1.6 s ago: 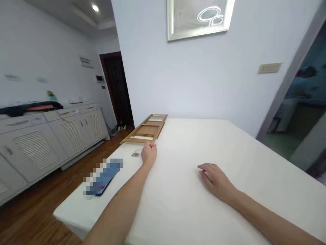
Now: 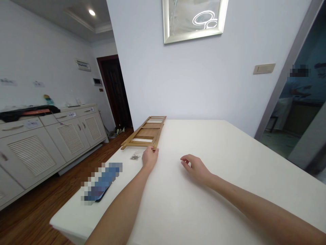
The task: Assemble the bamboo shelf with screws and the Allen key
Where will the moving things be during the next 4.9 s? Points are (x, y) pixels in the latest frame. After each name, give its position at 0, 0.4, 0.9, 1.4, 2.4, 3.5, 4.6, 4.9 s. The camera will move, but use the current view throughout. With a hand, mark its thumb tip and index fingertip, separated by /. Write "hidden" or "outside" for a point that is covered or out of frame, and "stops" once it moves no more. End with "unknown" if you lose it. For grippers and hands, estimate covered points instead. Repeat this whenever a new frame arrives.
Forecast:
small clear plastic bag: (135, 157) (135, 157) (158, 160) (189, 164) (192, 175) (193, 171) (190, 174) (191, 176)
bunch of metal screws: (134, 158) (134, 158) hidden hidden hidden (189, 174) (186, 176) (186, 178)
left hand: (157, 149)/(154, 149) (155, 146)/(152, 146) (139, 157)/(139, 155) (185, 166)/(187, 167) (196, 173)/(196, 177) (184, 166)/(183, 166) (189, 173)/(186, 172) (191, 176)/(186, 174)
right hand: (183, 161)/(180, 161) (171, 156)/(169, 156) (172, 156)/(170, 156) (193, 158)/(192, 165) (193, 176)/(193, 178) (198, 168)/(197, 169) (195, 171)/(195, 172) (194, 176)/(195, 177)

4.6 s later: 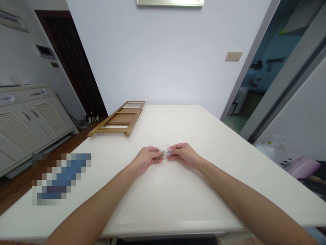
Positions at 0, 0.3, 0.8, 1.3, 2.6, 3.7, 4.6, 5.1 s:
small clear plastic bag: (165, 153) (165, 155) (157, 149) (158, 150) (161, 155) (162, 155) (147, 155) (133, 157)
bunch of metal screws: (161, 156) (161, 158) (154, 153) (154, 154) (165, 159) (168, 159) hidden hidden
silver Allen key: hidden (169, 155) (180, 161) (181, 155) hidden hidden (181, 154) (181, 154)
left hand: (164, 153)/(161, 152) (165, 155)/(161, 154) (157, 152)/(155, 150) (157, 152)/(155, 151) (159, 149)/(159, 149) (160, 154)/(160, 149) (145, 157)/(144, 153) (138, 153)/(138, 147)
right hand: (168, 151)/(169, 151) (167, 155)/(168, 155) (184, 154)/(186, 155) (180, 148)/(180, 149) (168, 151)/(163, 153) (167, 154)/(163, 154) (167, 162)/(162, 165) (162, 158)/(157, 161)

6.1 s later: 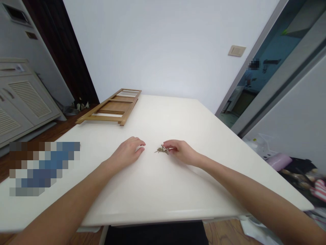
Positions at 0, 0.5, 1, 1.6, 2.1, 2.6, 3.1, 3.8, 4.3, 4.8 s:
bunch of metal screws: (162, 150) (166, 151) (165, 152) (160, 150) (160, 150) (161, 149) (162, 148) (158, 149) stops
left hand: (143, 147)/(145, 146) (159, 158)/(165, 149) (160, 160)/(167, 152) (149, 152)/(158, 148) (149, 152)/(157, 147) (151, 153)/(160, 149) (152, 155)/(161, 153) (150, 152)/(155, 151) stops
right hand: (172, 151)/(162, 148) (176, 150)/(168, 148) (173, 153)/(166, 148) (170, 160)/(162, 153) (165, 163)/(160, 154) (165, 161)/(159, 154) (170, 155)/(166, 151) (164, 148)/(161, 149) (158, 150)/(157, 149) (163, 148)/(161, 149)

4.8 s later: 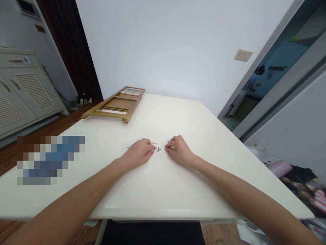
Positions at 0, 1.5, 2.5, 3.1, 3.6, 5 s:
bunch of metal screws: (159, 148) (172, 146) (172, 146) (172, 146) (172, 146) (169, 147)
left hand: (152, 150)/(156, 150) (129, 139)/(132, 137) (126, 143)/(126, 137) (130, 144)/(133, 146) (126, 143)/(129, 138) (162, 147)/(164, 150)
right hand: (166, 148)/(164, 148) (151, 145)/(148, 147) (150, 133)/(149, 132) (148, 149)/(147, 152) (135, 143)/(136, 142) (171, 148)/(167, 150)

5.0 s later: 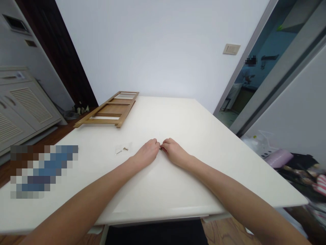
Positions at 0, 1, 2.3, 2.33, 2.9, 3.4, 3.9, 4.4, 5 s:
bunch of metal screws: (161, 147) (124, 147) (119, 149) (119, 149) (119, 149) (119, 149) (119, 149) (123, 149) (115, 149)
left hand: (155, 147)/(158, 150) (121, 145)/(125, 146) (141, 147)/(143, 146) (145, 147)/(147, 146) (156, 149)/(160, 149) (156, 154)/(153, 157) (150, 158)/(154, 157) (120, 145)/(122, 148) (123, 147)/(123, 145)
right hand: (163, 148)/(160, 150) (156, 150)/(153, 152) (166, 144)/(164, 143) (166, 144)/(165, 143) (167, 147)/(168, 151) (168, 141)/(165, 142) (162, 137)/(160, 138) (158, 146)/(156, 150) (159, 149)/(157, 153)

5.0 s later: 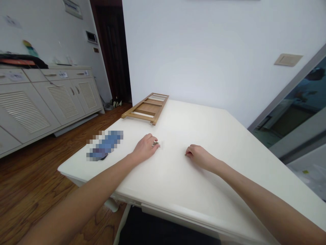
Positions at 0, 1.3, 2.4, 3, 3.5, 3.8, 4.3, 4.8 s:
small clear plastic bag: (160, 144) (151, 138) (150, 142) stops
bunch of metal screws: (155, 144) (146, 138) (147, 139) (147, 139) (147, 139) (147, 139) (147, 139) hidden
silver Allen key: hidden (202, 153) (148, 145) stops
bamboo ladder-shaped side frame: (151, 105) (151, 105) (151, 105) (151, 105) (160, 108) (166, 109) (177, 113) (229, 123)
left hand: (158, 144)/(157, 142) (149, 138)/(148, 134) (146, 125)/(146, 125) (148, 127)/(149, 128) (147, 125)/(148, 126) (142, 119)/(142, 118) (150, 122)/(149, 124) (155, 126)/(154, 129)
right hand: (190, 154)/(187, 157) (206, 157)/(209, 162) (155, 146)/(154, 146) (155, 119)/(156, 120) unknown

